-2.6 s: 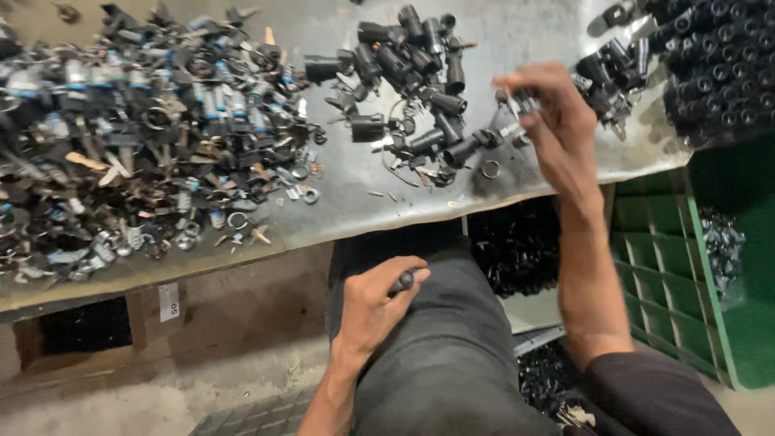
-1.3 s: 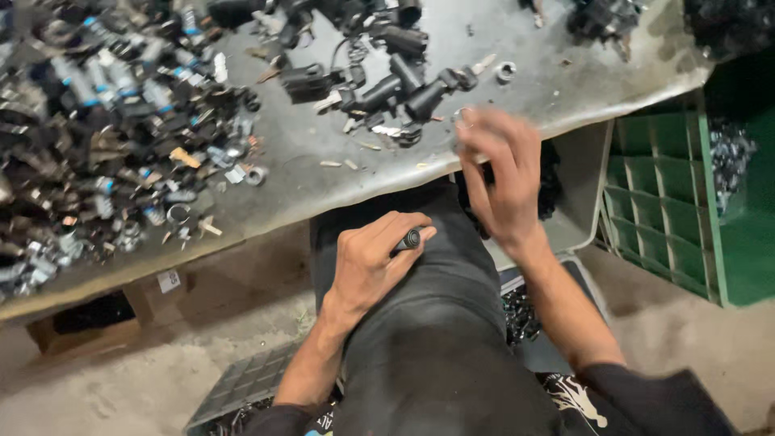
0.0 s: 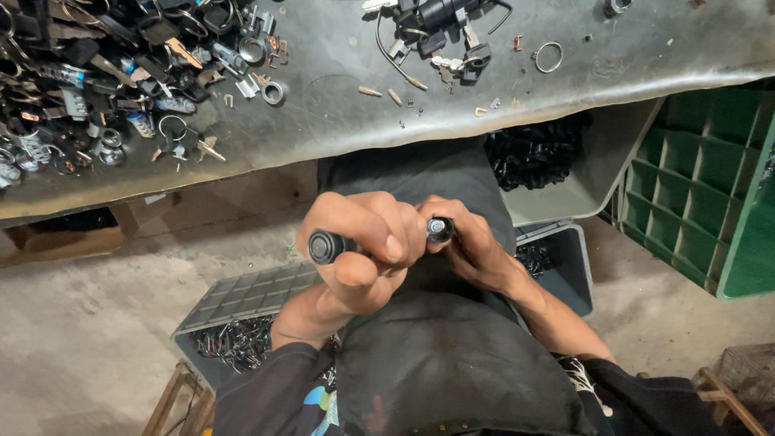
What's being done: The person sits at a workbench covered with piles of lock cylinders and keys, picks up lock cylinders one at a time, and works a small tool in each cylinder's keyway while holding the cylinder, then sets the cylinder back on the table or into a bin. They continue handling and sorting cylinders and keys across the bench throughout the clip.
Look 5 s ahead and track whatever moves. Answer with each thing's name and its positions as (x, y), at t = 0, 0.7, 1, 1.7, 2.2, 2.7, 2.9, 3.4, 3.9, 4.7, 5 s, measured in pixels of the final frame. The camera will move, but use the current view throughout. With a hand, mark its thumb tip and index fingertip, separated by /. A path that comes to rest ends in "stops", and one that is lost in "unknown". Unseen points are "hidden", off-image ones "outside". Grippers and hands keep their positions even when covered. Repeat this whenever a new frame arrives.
gray-handled screwdriver: (327, 246) (359, 233) (348, 229) (386, 195) (311, 261) (362, 239) (365, 237) (340, 230) (257, 269) (321, 171) (143, 199)
black lock cylinder housing: (440, 228) (445, 229) (443, 227) (469, 241) (485, 250) hidden hidden hidden (452, 216) (391, 103) (385, 96)
silver lock core with keys: (436, 226) hidden hidden hidden hidden hidden hidden hidden hidden (351, 136) (159, 139)
left hand: (342, 285)/(381, 240) (383, 264)/(411, 225) (365, 259)/(401, 220) (397, 206)/(425, 207) (290, 297)/(377, 256) (350, 268)/(414, 238) (357, 264)/(415, 242) (333, 261)/(395, 237) (298, 286)/(311, 251) (359, 155)/(327, 135) (196, 135)/(153, 123)
right hand: (428, 233)/(421, 220) (444, 235)/(423, 211) (430, 235)/(418, 211) (450, 251)/(439, 233) (473, 272)/(468, 231) (481, 270)/(471, 239) (478, 269)/(469, 236) (459, 264)/(460, 225) (452, 233)/(439, 199) (393, 134)/(375, 56) (389, 139)/(373, 43)

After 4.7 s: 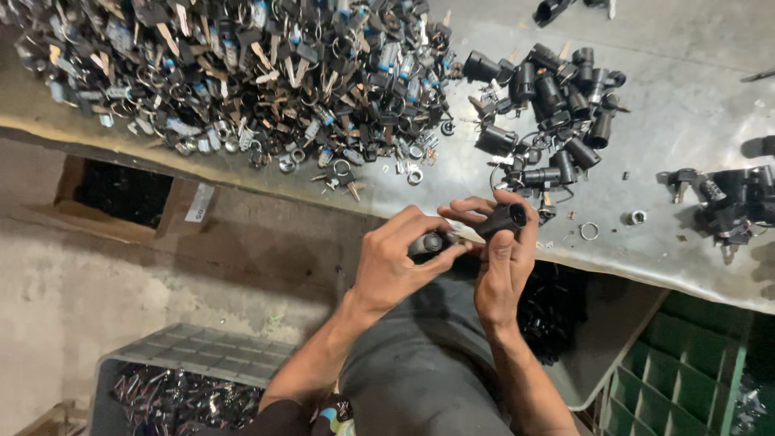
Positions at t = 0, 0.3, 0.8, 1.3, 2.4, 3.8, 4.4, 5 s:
gray-handled screwdriver: (427, 245) (335, 204) (284, 79) (476, 188) (495, 144) (461, 278) (453, 270) (467, 228)
black lock cylinder housing: (504, 220) (510, 214) (506, 267) (546, 344) hidden hidden hidden hidden
silver lock core with keys: (464, 230) (372, 177) (328, 29) hidden hidden hidden hidden hidden
black lock cylinder with keys: (496, 140) (496, 140) (496, 140) (496, 140) hidden hidden (487, 329) (446, 306)
left hand: (458, 246)/(445, 224) (391, 185)/(377, 169) (321, 43)/(310, 32) (494, 188)/(500, 170) (479, 153)/(503, 121) (435, 286)/(501, 298) (438, 276)/(478, 295) (466, 229)/(467, 255)
right hand: (506, 235)/(498, 194) (510, 235)/(508, 186) (504, 274)/(498, 245) (532, 341)/(543, 331) (533, 296)/(540, 305) (474, 335)/(471, 310) (466, 331)/(461, 319) (439, 321)/(438, 294)

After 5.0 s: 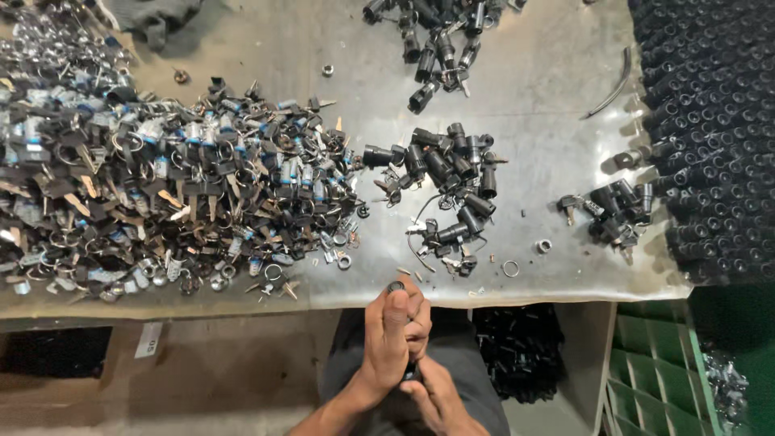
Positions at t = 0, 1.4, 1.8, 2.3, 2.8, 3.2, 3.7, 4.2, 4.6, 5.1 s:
gray-handled screwdriver: (396, 292) (312, 339) (339, 356) (365, 389) (419, 348) (423, 339) outside (344, 391) (362, 357) (356, 305)
black lock cylinder with keys: (411, 368) (429, 354) (456, 363) (456, 389) (453, 398) (451, 406) (448, 414) (438, 399) (448, 308) (406, 255)
left hand: (392, 294)/(405, 316) (284, 356)/(335, 333) (301, 384)/(378, 365) (347, 416)/(401, 384) (417, 350)/(443, 372) (419, 331)/(435, 369) (347, 421)/(392, 427) (331, 397)/(368, 406) (394, 336)/(386, 333) (382, 293)/(371, 283)
right hand: (406, 385)/(400, 357) (429, 368)/(414, 347) (456, 386)/(437, 359) (457, 414)/(435, 386) (420, 390)/(439, 391) (452, 426)/(453, 408) outside/(436, 417) (432, 418)/(426, 403) (463, 327)/(435, 303) (427, 258)/(393, 246)

